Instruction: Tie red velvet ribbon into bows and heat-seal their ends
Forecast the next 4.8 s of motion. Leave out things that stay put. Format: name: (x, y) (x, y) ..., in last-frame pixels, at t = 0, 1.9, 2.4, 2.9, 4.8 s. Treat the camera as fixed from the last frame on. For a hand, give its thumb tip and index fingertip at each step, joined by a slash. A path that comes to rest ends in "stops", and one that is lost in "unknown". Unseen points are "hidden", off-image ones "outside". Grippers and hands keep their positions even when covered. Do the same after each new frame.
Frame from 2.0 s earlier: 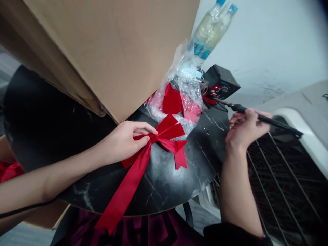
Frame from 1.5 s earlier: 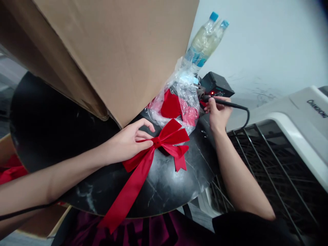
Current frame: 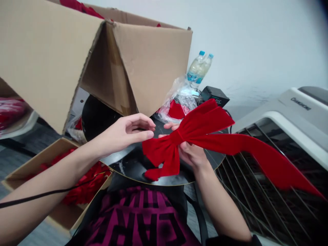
bunch of red velvet bows: hidden outside (131, 5) (177, 129) (130, 136)
right hand: (179, 144)/(167, 125) outside unknown

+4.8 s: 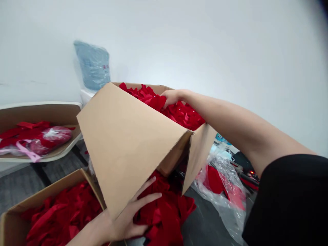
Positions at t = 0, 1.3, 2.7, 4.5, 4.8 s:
bunch of red velvet bows: (164, 210) (162, 208) (151, 202) (143, 191) (143, 191)
left hand: (145, 226)/(160, 195) (138, 214)/(153, 189) (129, 201)/(129, 178) outside outside
right hand: (162, 110)/(160, 106) (175, 114)/(168, 104) (169, 199)/(172, 187) outside (260, 245)/(252, 235)

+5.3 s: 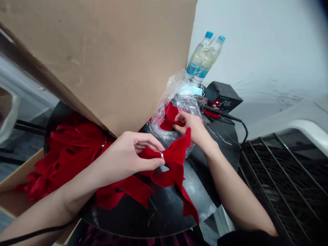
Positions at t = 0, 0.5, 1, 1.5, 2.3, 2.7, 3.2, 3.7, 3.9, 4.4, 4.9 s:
red velvet bow: (164, 157) (162, 156) (174, 181) (174, 181) (174, 181) (174, 181) (174, 181) (174, 181) (170, 157) (176, 161) (183, 158)
short red ribbon strip: hidden hidden (200, 140) (171, 137) (200, 176) (191, 165) (169, 172) (180, 164) (184, 170) (190, 175) (233, 175)
left hand: (166, 162)/(165, 153) (165, 157)/(162, 151) (170, 153)/(168, 135) (167, 139)/(163, 136) (205, 183)/(198, 167) (189, 178)/(183, 166) (164, 183)/(165, 164) (179, 179)/(180, 152) (172, 161)/(170, 147) (185, 171)/(177, 157) (188, 155)/(176, 153)
right hand: (175, 127)/(175, 122) (173, 120)/(170, 118) (197, 142)/(200, 139) (193, 170)/(192, 151) (200, 190)/(210, 197) (196, 170)/(195, 154) (176, 180)/(182, 175) (194, 172)/(192, 169) (193, 173)/(190, 173) (198, 185)/(197, 186) (231, 178)/(230, 176)

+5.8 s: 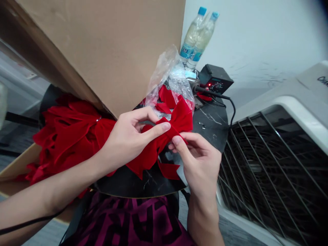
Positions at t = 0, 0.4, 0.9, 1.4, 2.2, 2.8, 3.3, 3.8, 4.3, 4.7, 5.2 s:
red velvet bow: (168, 130) (167, 129) (169, 128) (169, 132) (172, 138) (172, 143) (162, 148) (152, 133) (153, 136) (153, 144) (150, 137)
short red ribbon strip: (173, 133) (173, 133) (174, 131) (174, 135) (172, 143) (165, 143) (159, 142) (147, 128) (150, 130) (149, 140) (147, 134)
left hand: (171, 126)/(161, 127) (166, 129)/(165, 124) (171, 127)/(166, 124) (173, 133)/(166, 132) (169, 153)/(169, 140) (170, 145)/(160, 152) (165, 148)/(161, 145) (155, 139)/(147, 133) (157, 138)/(151, 135) (158, 148)/(149, 147) (153, 134)/(149, 143)
right hand: (173, 137)/(175, 136) (171, 139)/(175, 136) (174, 138)/(177, 139) (176, 142)/(177, 143) (172, 145)/(178, 146) unknown

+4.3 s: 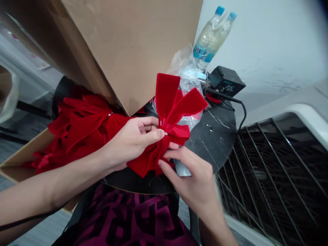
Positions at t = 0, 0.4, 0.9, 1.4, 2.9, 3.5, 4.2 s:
red velvet bow: (166, 134) (165, 142) (162, 134) (165, 143) (169, 134) (162, 120) (161, 116)
short red ribbon strip: (163, 128) (163, 137) (160, 131) (164, 142) (168, 132) (161, 118) (160, 115)
left hand: (171, 136)/(164, 132) (172, 146)/(163, 145) (166, 132)/(162, 141) (170, 150)/(158, 130) (171, 138)/(171, 129) (163, 127)/(161, 114) (161, 118)/(158, 112)
right hand: (169, 159)/(171, 162) (183, 140)/(184, 136) (180, 157)/(170, 147) (177, 156)/(165, 152) (177, 146)/(176, 143) (170, 146)/(174, 138) (213, 119)/(208, 122)

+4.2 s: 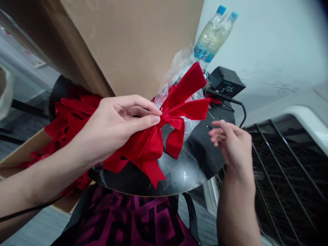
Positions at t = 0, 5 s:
red velvet bow: (163, 118) (159, 131)
short red ribbon strip: (162, 117) (160, 128)
left hand: (163, 121)/(160, 115) (160, 128)/(169, 126)

